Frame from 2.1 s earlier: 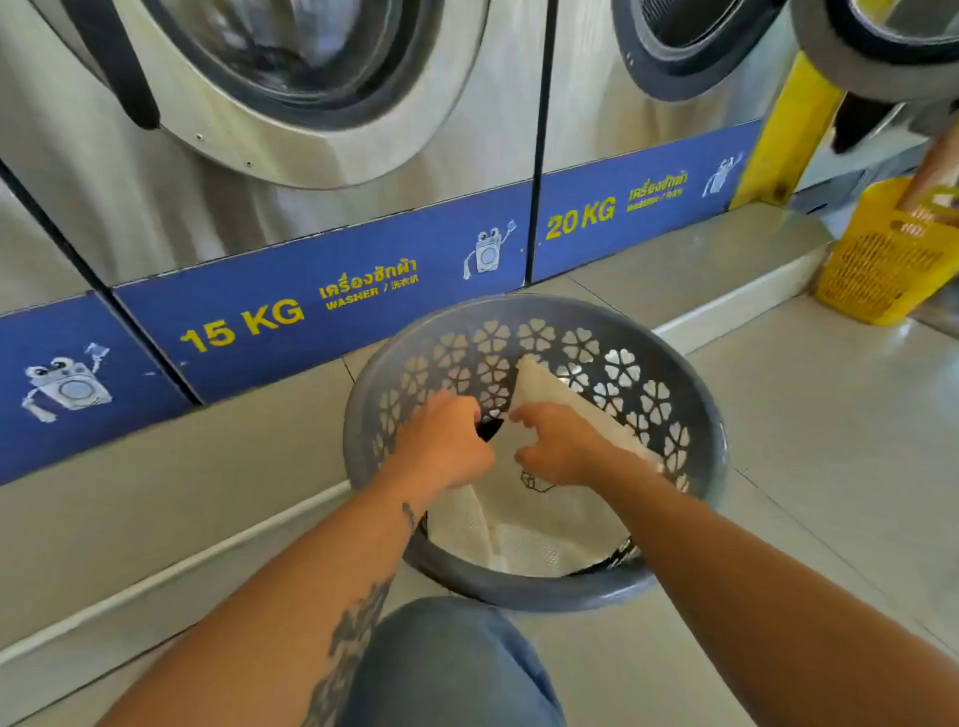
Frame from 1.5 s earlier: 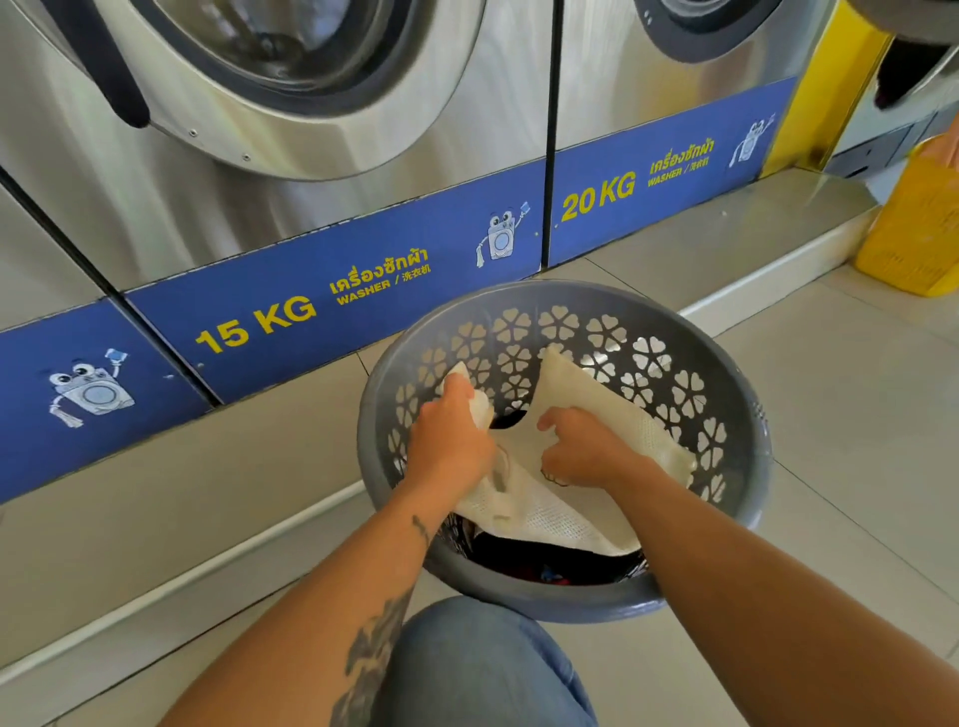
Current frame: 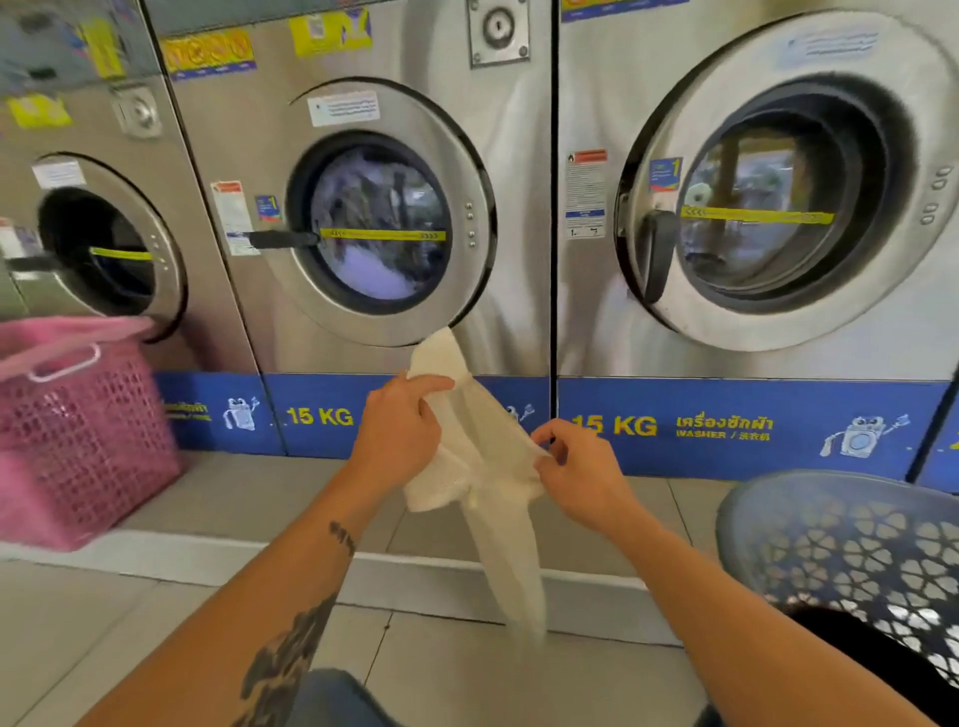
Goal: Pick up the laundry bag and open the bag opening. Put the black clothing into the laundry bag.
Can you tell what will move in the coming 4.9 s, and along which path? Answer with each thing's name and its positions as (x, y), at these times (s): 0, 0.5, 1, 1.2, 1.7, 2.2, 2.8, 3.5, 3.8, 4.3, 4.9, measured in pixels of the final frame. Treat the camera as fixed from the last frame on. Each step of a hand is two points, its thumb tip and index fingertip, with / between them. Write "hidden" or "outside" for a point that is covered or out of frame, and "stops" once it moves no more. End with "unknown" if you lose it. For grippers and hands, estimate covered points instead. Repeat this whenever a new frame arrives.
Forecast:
cream mesh laundry bag: (482, 472) (608, 576) (685, 599) (694, 594) (699, 582) (693, 563) (661, 546) (658, 555) (662, 549) (648, 542) (656, 540)
black clothing: (877, 652) (877, 652) (877, 652) (877, 652) (865, 624) (836, 469) (748, 470) (751, 501) (758, 465) (741, 484) (730, 455)
left hand: (410, 400)/(447, 378) (555, 462)/(585, 444) (663, 513)/(687, 490) (671, 505)/(690, 484) (706, 493)/(717, 473) (667, 456)/(690, 441) (653, 446)/(678, 424) (656, 451)/(677, 432) (660, 442)/(685, 421) (655, 450)/(683, 433) (670, 458)/(705, 439)
right hand: (546, 460)/(532, 455) (676, 552)/(675, 550) (828, 600)/(819, 597) (826, 680)/(822, 621) outside/(865, 725) (828, 490)/(808, 477) (691, 532)/(692, 493) (732, 552)/(744, 513) (699, 505)/(721, 465) (717, 575)/(731, 487) (708, 495)/(739, 470)

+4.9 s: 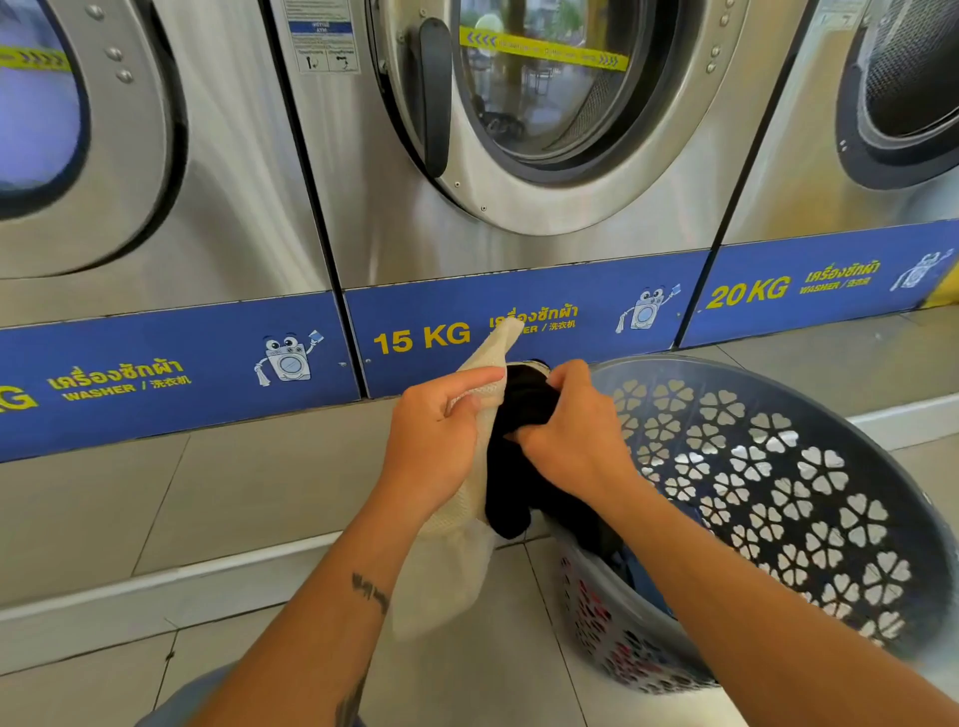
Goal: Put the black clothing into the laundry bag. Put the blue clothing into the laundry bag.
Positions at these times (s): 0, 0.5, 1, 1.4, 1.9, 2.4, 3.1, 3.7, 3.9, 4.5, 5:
cream mesh laundry bag: (453, 525) (443, 542) (452, 539) (454, 541) (456, 536) (440, 540) (480, 572) (510, 556) (495, 554) (486, 544) (466, 548)
black clothing: (521, 465) (521, 497) (524, 494) (524, 489) (515, 465) (483, 481) (533, 541) (558, 476) (552, 477) (563, 498) hidden
blue clothing: (647, 577) (647, 577) (647, 577) (647, 577) (647, 577) (647, 577) (647, 577) (663, 534) (667, 539) (649, 479) (562, 479)
left hand: (468, 394)/(508, 364) (447, 394)/(473, 355) (452, 395)/(478, 358) (458, 400)/(478, 364) (444, 388)/(458, 353) (437, 384)/(453, 348) (502, 464)/(514, 428) (505, 439)/(522, 412) (496, 426)/(517, 401) (477, 391)/(509, 348) (442, 391)/(468, 348)
right hand: (518, 426)/(549, 389) (527, 529)/(527, 430) (493, 480)/(494, 414) (538, 468)/(555, 438) (527, 462)/(529, 413) (496, 522)/(487, 507) (640, 526)/(629, 476) (674, 606)/(647, 547) (659, 574)/(655, 571) (544, 436)/(539, 432) (531, 487)/(561, 430)

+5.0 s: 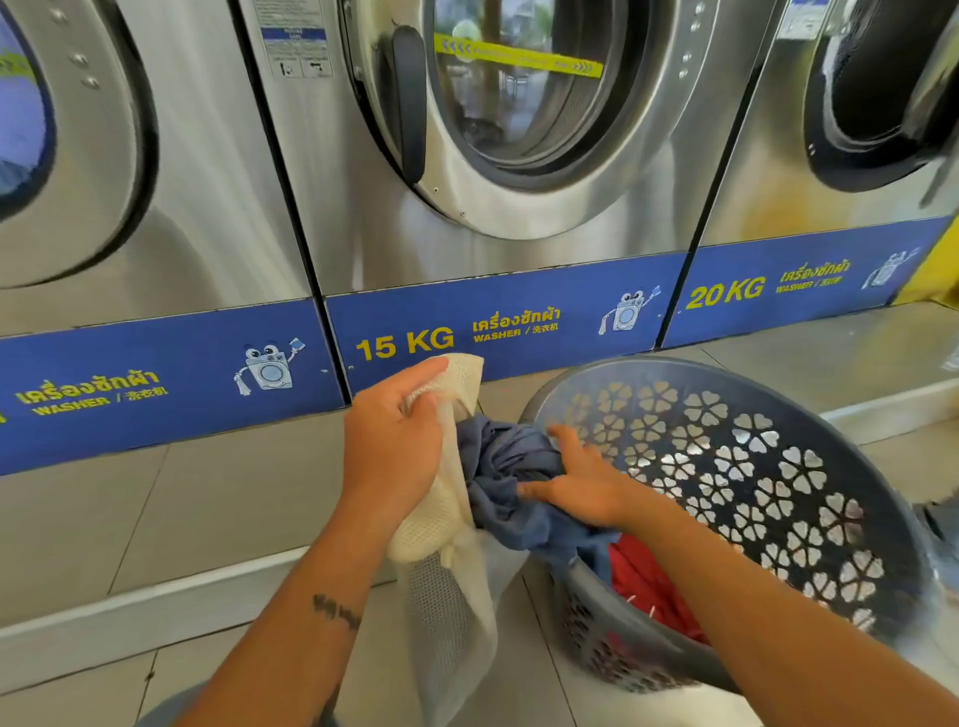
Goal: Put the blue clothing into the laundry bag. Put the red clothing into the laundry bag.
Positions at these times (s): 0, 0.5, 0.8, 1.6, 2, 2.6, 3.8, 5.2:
cream mesh laundry bag: (447, 555) (435, 565) (396, 568) (411, 550) (416, 592) (409, 601) (483, 593) (449, 566)
black clothing: hidden hidden hidden hidden hidden hidden (522, 581) (495, 567)
blue clothing: (521, 487) (475, 474) (484, 481) (506, 485) (444, 536) (438, 533) (527, 523) (467, 506)
red clothing: (652, 588) (652, 588) (652, 588) (652, 588) (652, 588) (652, 588) (628, 579) (610, 538)
left hand: (420, 397)/(445, 354) (413, 399)/(437, 355) (401, 408)/(429, 366) (421, 409)/(448, 364) (384, 410)/(412, 369) (397, 432)/(427, 392) (499, 506)/(534, 486) (426, 420)/(455, 413)
right hand: (513, 490)/(543, 433) (462, 460)/(474, 422) (452, 508)/(452, 507) (445, 521)/(423, 541) (497, 525)/(483, 476) (433, 564)/(408, 550) (654, 633)/(628, 546) (619, 519)/(613, 512)

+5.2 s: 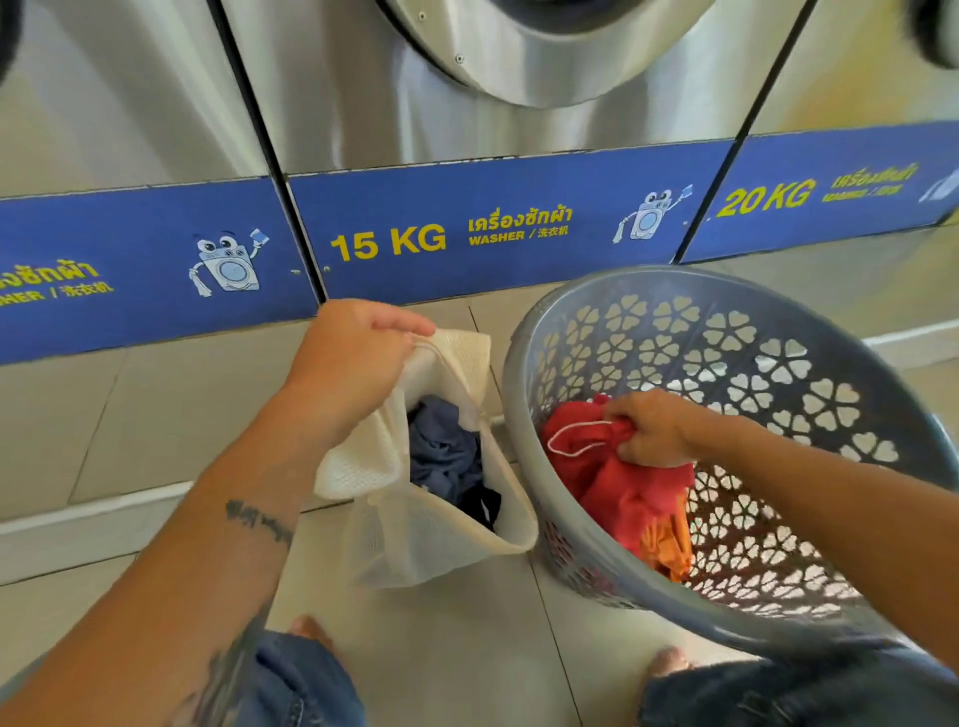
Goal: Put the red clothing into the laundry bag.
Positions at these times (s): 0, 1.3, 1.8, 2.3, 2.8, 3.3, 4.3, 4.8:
cream mesh laundry bag: (427, 502) (414, 521) (407, 534) (379, 523) (388, 520) (377, 514) (379, 613) (433, 593)
black clothing: (481, 505) hidden hidden hidden hidden hidden (462, 546) (494, 538)
red clothing: (614, 472) (499, 442) (482, 456) (546, 420) (495, 459) (437, 474) (392, 513) (454, 528)
left hand: (403, 330)/(440, 323) (391, 278)/(420, 235) (399, 315)/(424, 269) (429, 302)/(463, 255) (402, 313)/(421, 251) (388, 370)/(407, 291) (317, 510)/(344, 452) (344, 502)/(385, 459)
right hand: (623, 449)/(617, 440) (521, 422)/(540, 321) (515, 472)/(502, 368) (434, 513)/(397, 450) (536, 460)/(539, 398) (442, 465)/(406, 447) (365, 551)/(354, 494) (412, 564)/(429, 522)

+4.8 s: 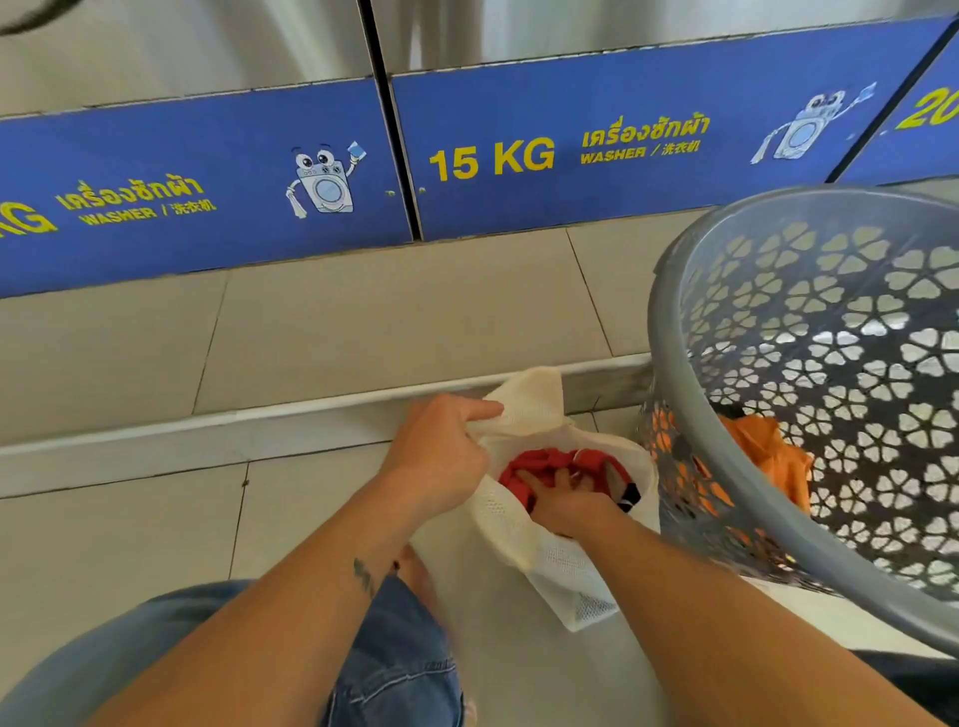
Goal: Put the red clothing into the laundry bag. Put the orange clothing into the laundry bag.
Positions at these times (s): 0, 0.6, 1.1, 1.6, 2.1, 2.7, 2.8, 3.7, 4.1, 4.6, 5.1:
cream mesh laundry bag: (554, 540) (532, 508) (564, 509) (609, 465) (594, 441) (581, 454) (575, 448) (546, 519) (499, 572) (469, 563) (446, 549)
black clothing: (623, 492) (624, 498) (625, 504) (635, 473) (643, 448) (631, 471) (629, 465) (618, 503) hidden hidden hidden
red clothing: (557, 474) (512, 441) (605, 459) (636, 419) (619, 416) (608, 431) (610, 429) (556, 464) (484, 507) (451, 482) hidden
orange clothing: (764, 462) (764, 462) (764, 462) (737, 479) (733, 475) (704, 487) (708, 487) (793, 319) (619, 386) (533, 466) (493, 495)
left hand: (462, 439)/(500, 398) (443, 397)/(479, 353) (525, 339)/(573, 294) (580, 333)/(608, 294) (589, 348)/(606, 317) (582, 361)/(600, 339) (598, 358)/(597, 340) (481, 407)/(507, 383) (419, 451)/(438, 423) (392, 447)/(442, 417) (408, 453)/(431, 428)
right hand: (509, 504)/(523, 464) (524, 473)/(511, 442) (807, 362)/(774, 317) (737, 456)/(699, 398) (699, 494)/(669, 436) (709, 533)/(669, 460) (716, 534)/(669, 460) (822, 298)/(831, 246) (511, 451)/(538, 394) (498, 542)/(492, 489) (532, 417)/(550, 398)

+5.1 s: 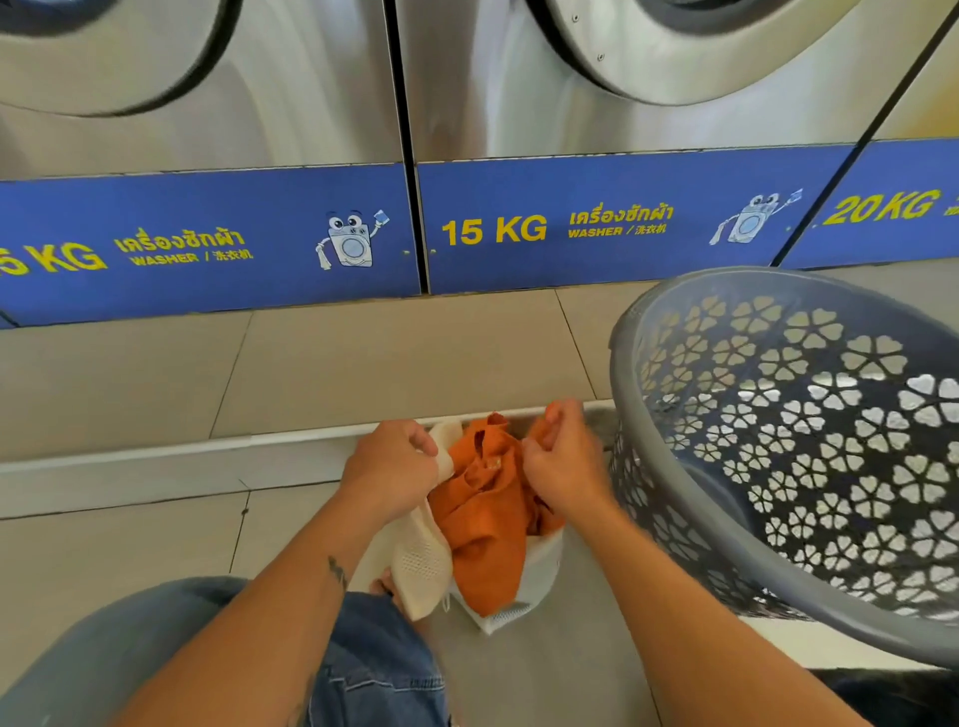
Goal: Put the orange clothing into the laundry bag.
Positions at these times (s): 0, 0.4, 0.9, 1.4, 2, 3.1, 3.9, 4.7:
cream mesh laundry bag: (450, 555) (436, 544) (424, 511) (420, 515) (440, 522) (453, 530) (458, 518) (481, 533)
orange clothing: (491, 510) (491, 513) (474, 527) (474, 516) (466, 539) (495, 490) (467, 490) (494, 487)
left hand: (420, 465)/(442, 444) (426, 449)/(447, 434) (402, 455)/(445, 422) (399, 442)/(439, 417) (419, 444)/(460, 442) (418, 439)/(461, 432) (425, 442)/(465, 425) (423, 431)/(453, 417)
right hand: (528, 440)/(543, 425) (519, 463)/(511, 473) (467, 564)/(459, 564) (480, 535)/(493, 463) (460, 500)/(465, 505) (445, 488)/(446, 476) (459, 520)/(459, 470) (542, 533)/(537, 499)

